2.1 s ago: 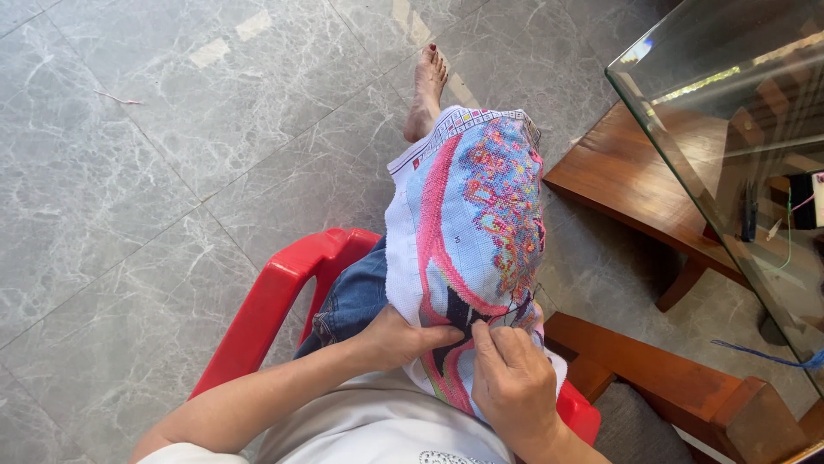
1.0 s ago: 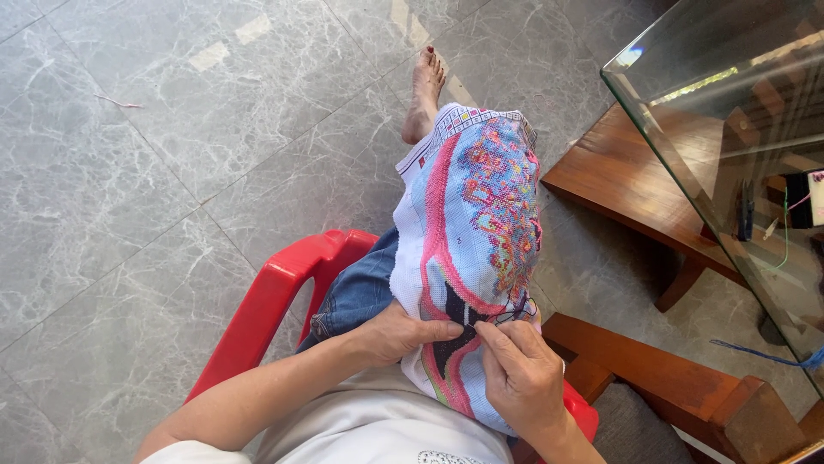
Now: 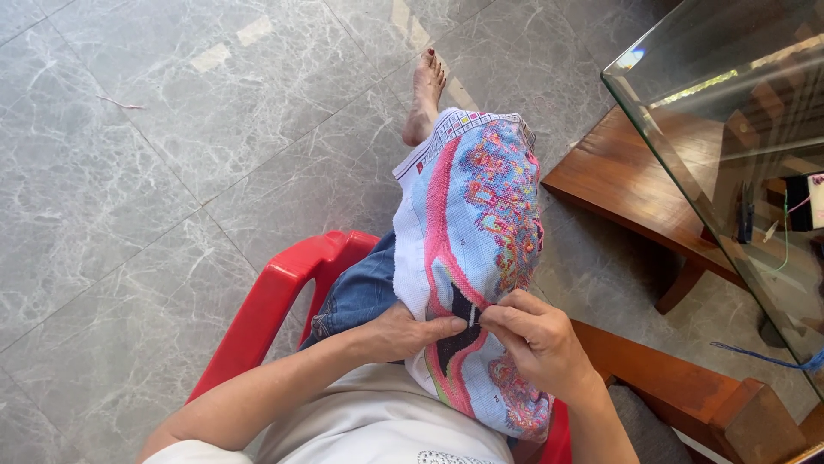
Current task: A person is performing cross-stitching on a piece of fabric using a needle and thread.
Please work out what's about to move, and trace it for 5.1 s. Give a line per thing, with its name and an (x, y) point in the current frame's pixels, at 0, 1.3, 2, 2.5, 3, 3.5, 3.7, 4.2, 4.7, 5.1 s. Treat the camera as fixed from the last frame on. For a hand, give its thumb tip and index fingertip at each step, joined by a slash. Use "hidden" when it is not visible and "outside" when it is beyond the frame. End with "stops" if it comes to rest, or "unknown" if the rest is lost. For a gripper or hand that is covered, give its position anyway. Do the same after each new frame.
left hand: (464, 321)/(472, 295) (469, 346)/(487, 303) (476, 351)/(482, 305) (472, 350)/(474, 306) (466, 324)/(476, 294) (466, 329)/(468, 286) (467, 329)/(469, 281) (469, 330)/(469, 283) (466, 324)/(467, 288) (467, 327)/(471, 303)
right hand: (486, 324)/(480, 318) (496, 330)/(487, 320) (476, 343)/(470, 342) unknown

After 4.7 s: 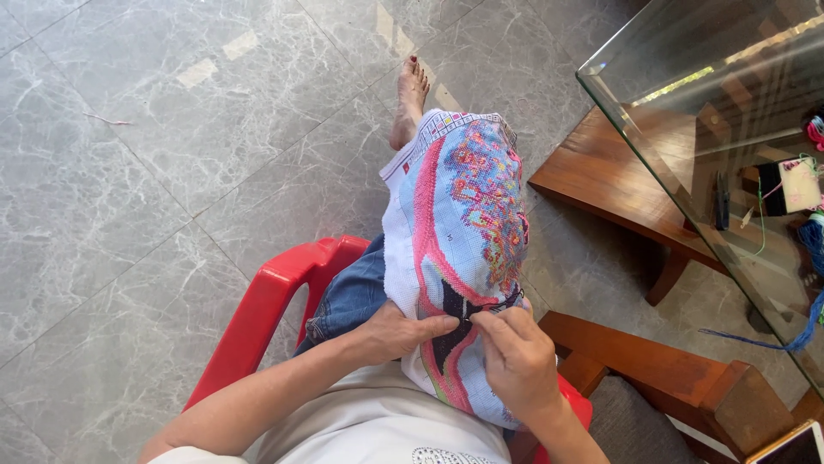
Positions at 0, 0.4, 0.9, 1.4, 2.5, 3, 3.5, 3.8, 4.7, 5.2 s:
needle with black thread: (467, 318) (467, 319) (469, 320) (466, 317) (459, 335) (463, 332) (466, 328) (468, 326) (469, 331) (488, 330)
left hand: (456, 320)/(457, 285) (457, 322)/(461, 300) (460, 318)/(472, 300) (457, 312)/(463, 288) (466, 349)/(478, 297) (455, 343)/(459, 301) (469, 332)/(466, 290) (463, 333)/(463, 290) (465, 336)/(465, 289) (484, 338)/(474, 299)
right hand: (486, 323)/(475, 316) (477, 322)/(472, 317) (476, 323)/(471, 318) (473, 319)/(472, 317) (470, 347)/(462, 340) (498, 399)/(496, 397) (581, 411)/(576, 405) (482, 336)/(479, 323) (486, 340)/(477, 328) (497, 342)/(492, 331)

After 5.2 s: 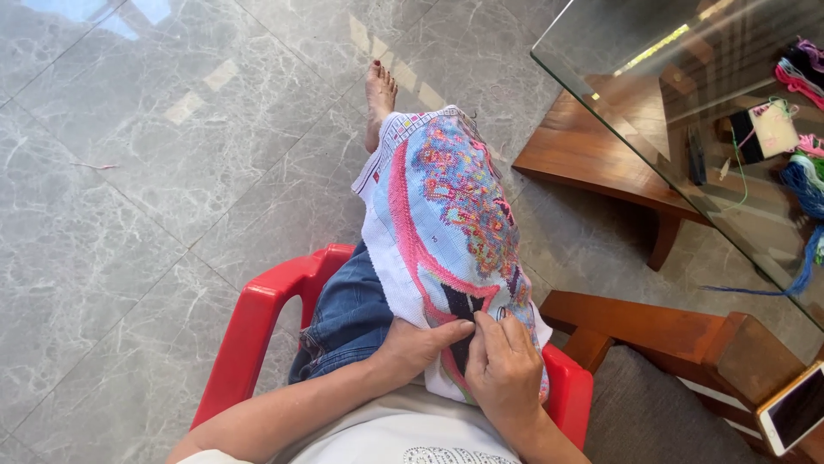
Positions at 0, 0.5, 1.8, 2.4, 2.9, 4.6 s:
colorful cross-stitch fabric: (445, 247) (456, 247) (449, 245) (446, 245) (428, 252) (432, 254)
needle with black thread: (475, 313) (481, 314) (474, 318) (470, 322) (441, 308) hidden
left hand: (472, 322)/(459, 285) (470, 313)/(457, 283) (470, 316)/(469, 318) (466, 318)/(470, 314) (426, 306)/(439, 285) (426, 319)/(427, 270)
right hand: (485, 323)/(479, 314) (490, 324)/(486, 315) (481, 331)/(481, 323) (474, 328)/(484, 326) (444, 319)/(448, 306) (770, 123)/(700, 151)

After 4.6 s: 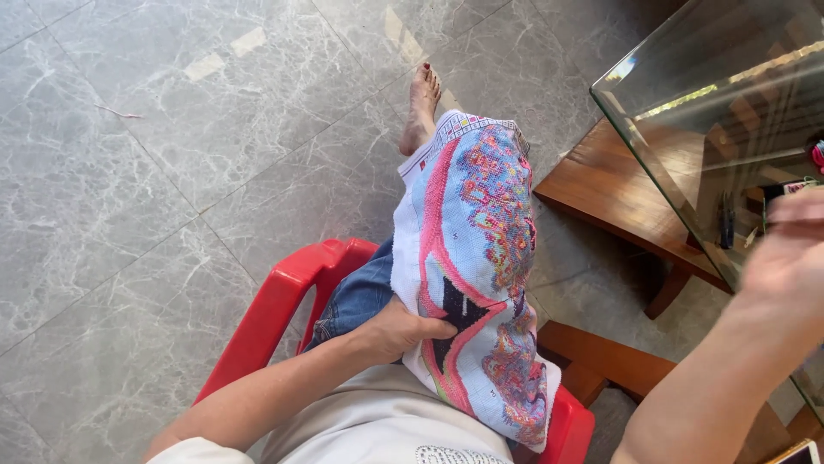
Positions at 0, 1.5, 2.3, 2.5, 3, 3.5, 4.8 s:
left hand: (455, 332)/(458, 282) (465, 314)/(465, 274) (468, 310)/(463, 270) (466, 312)/(470, 285) (472, 307)/(473, 293) (466, 310)/(473, 279) (465, 321)/(471, 282)
right hand: outside/(766, 220) (496, 320)/(482, 308) (491, 314)/(485, 308) (491, 314)/(483, 309) (485, 313)/(475, 314) stops

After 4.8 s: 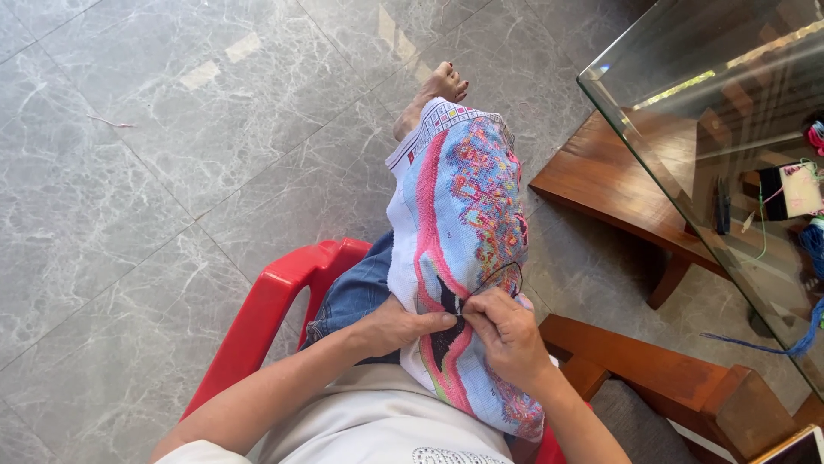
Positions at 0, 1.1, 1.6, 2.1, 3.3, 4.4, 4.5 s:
needle with black thread: (460, 314) hidden hidden (492, 330) (465, 318) stops
left hand: (454, 316)/(460, 277) (457, 341)/(465, 287) (466, 345)/(460, 308) (448, 336)/(451, 288) (451, 334)/(449, 287) (457, 316)/(450, 280) (457, 316)/(457, 287)
right hand: (469, 310)/(467, 311) (464, 395)/(466, 393) (590, 457)/(611, 448) (515, 344)/(509, 334) (481, 325)/(474, 314) (481, 317)/(476, 311) (480, 315)/(476, 309)

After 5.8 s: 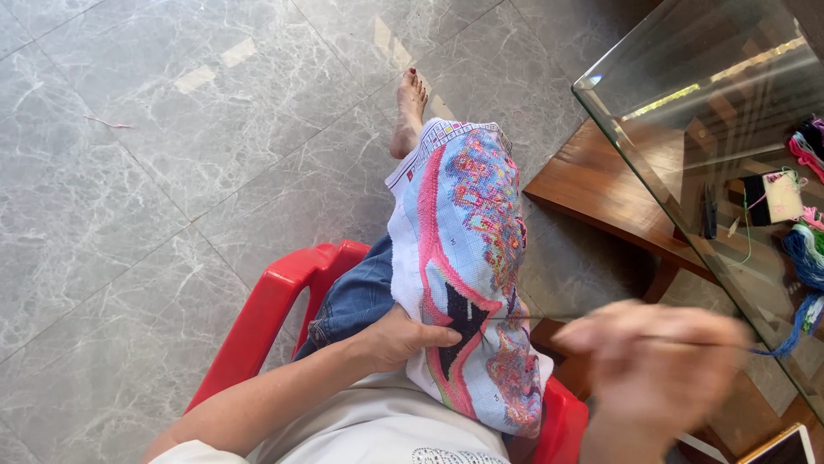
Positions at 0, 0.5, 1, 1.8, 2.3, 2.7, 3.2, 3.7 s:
left hand: (459, 339)/(462, 290) (458, 324)/(450, 281) (460, 324)/(452, 280) (462, 320)/(457, 284) (463, 318)/(464, 290) (463, 320)/(462, 300) (464, 317)/(466, 281) (470, 335)/(476, 290)
right hand: (665, 351)/(669, 336) (599, 316)/(597, 317) (485, 326)/(479, 314) (490, 319)/(473, 312) (484, 316)/(477, 312) (479, 316)/(476, 315) (483, 316)/(484, 316) (484, 323)/(487, 316)

